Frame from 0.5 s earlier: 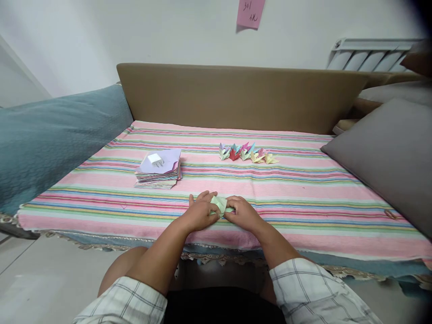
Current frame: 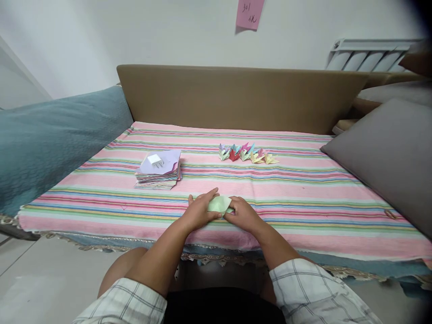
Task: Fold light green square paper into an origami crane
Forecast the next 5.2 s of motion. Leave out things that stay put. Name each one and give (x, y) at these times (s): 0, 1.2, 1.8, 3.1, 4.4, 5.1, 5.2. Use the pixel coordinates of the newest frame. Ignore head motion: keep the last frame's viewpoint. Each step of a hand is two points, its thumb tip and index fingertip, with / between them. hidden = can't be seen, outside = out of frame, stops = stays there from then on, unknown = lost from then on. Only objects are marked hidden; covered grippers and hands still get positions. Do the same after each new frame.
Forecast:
light green origami paper: (219, 206) (225, 207) stops
left hand: (220, 215)/(219, 190) (227, 213)/(228, 205) (224, 212)/(229, 207) (222, 210)/(228, 202) (224, 210)/(227, 209) (220, 215)/(229, 210) (220, 217)/(230, 212)
right hand: (225, 213)/(223, 212) (233, 207)/(233, 211) (232, 209)/(233, 206) (237, 206)/(233, 205) (233, 207)/(231, 208) stops

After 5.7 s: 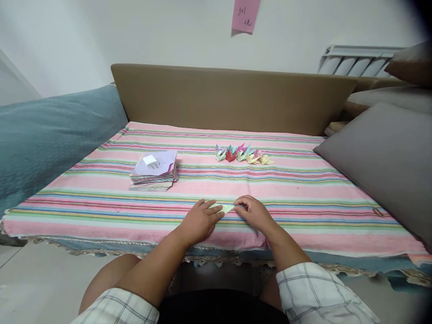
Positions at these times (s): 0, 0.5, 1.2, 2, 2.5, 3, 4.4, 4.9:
light green origami paper: (224, 211) (224, 210) (224, 210) (225, 210) (218, 212) (214, 212) stops
left hand: (216, 221)/(226, 215) (215, 221)/(226, 215) (216, 221)/(225, 215) (216, 221)/(225, 215) (213, 219)/(219, 215) (205, 213)/(208, 210) (201, 216)/(205, 216) (206, 216)/(211, 207)
right hand: (236, 207)/(233, 206) (232, 208)/(228, 205) (234, 214)/(226, 207) (234, 216)/(235, 206) (219, 232)/(218, 209) (220, 221)/(216, 209) (220, 218)/(214, 214) (217, 219)/(215, 213)

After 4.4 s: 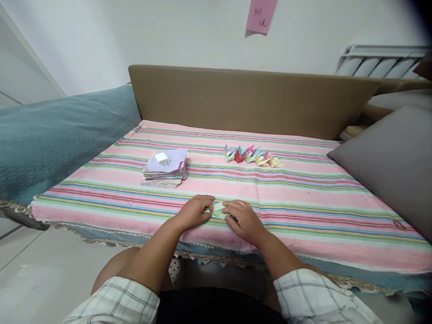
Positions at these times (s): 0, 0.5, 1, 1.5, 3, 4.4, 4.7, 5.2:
left hand: (208, 214)/(213, 214) (214, 214)/(218, 205) (213, 210)/(216, 205) (208, 210)/(210, 211) (199, 212)/(207, 214) (212, 218)/(206, 220) (208, 217)/(210, 211) (209, 218)/(214, 208)

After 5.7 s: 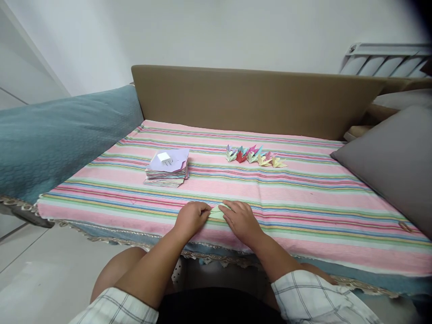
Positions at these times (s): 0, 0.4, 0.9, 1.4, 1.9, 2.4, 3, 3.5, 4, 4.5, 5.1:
light green origami paper: (217, 214) (218, 214) (218, 214) (217, 214) (221, 213) (226, 211) (226, 211) (226, 210) (227, 210) (227, 210) (222, 211)
left hand: (208, 212)/(213, 210) (210, 214)/(217, 213) (209, 214)/(214, 213) (199, 215)/(208, 213) (213, 222)/(221, 208) (215, 242)/(227, 218) (217, 245)/(228, 219) (219, 245)/(231, 218) unknown
right hand: (225, 216)/(218, 207) (225, 216)/(218, 207) (226, 216)/(218, 206) (226, 215)/(219, 206) (225, 215)/(219, 207) (230, 214)/(228, 203) (235, 209)/(236, 210) (231, 212)/(236, 204) (241, 209)/(239, 201) (240, 205)/(237, 196) (220, 228)/(222, 203)

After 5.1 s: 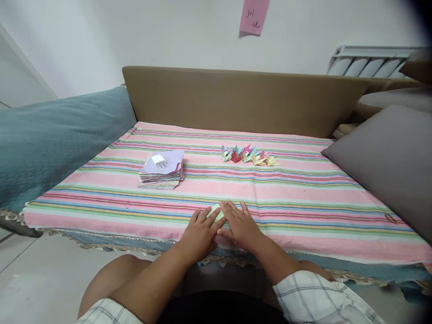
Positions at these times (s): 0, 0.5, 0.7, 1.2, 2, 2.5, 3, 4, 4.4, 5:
left hand: (216, 245)/(227, 219) (216, 247)/(227, 219) (216, 247)/(226, 219) (217, 246)/(227, 219) (219, 244)/(228, 218) (209, 245)/(221, 219) (201, 245)/(210, 219) (212, 226)/(217, 209) (206, 229)/(210, 210) (202, 239)/(209, 217)
right hand: (217, 229)/(218, 204) (233, 221)/(241, 201) (229, 226)/(232, 202) (234, 223)/(235, 210) (215, 227)/(220, 198) (215, 229)/(218, 200) unknown

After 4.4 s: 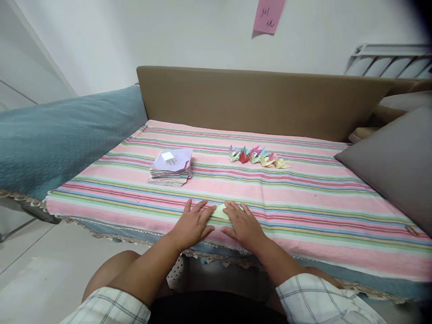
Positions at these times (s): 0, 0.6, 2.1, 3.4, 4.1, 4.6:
light green origami paper: (220, 212) (220, 212) (229, 210) (224, 212) (227, 213) (228, 214)
left hand: (211, 227)/(216, 208) (208, 236)/(215, 215) (216, 233)/(229, 221) (217, 235)/(231, 219) (219, 235)/(231, 221) (217, 233)/(230, 216)
right hand: (220, 229)/(222, 211) (220, 230)/(221, 211) (239, 219)/(241, 211) (226, 213)/(224, 195) (234, 211)/(226, 194) (236, 212)/(227, 209)

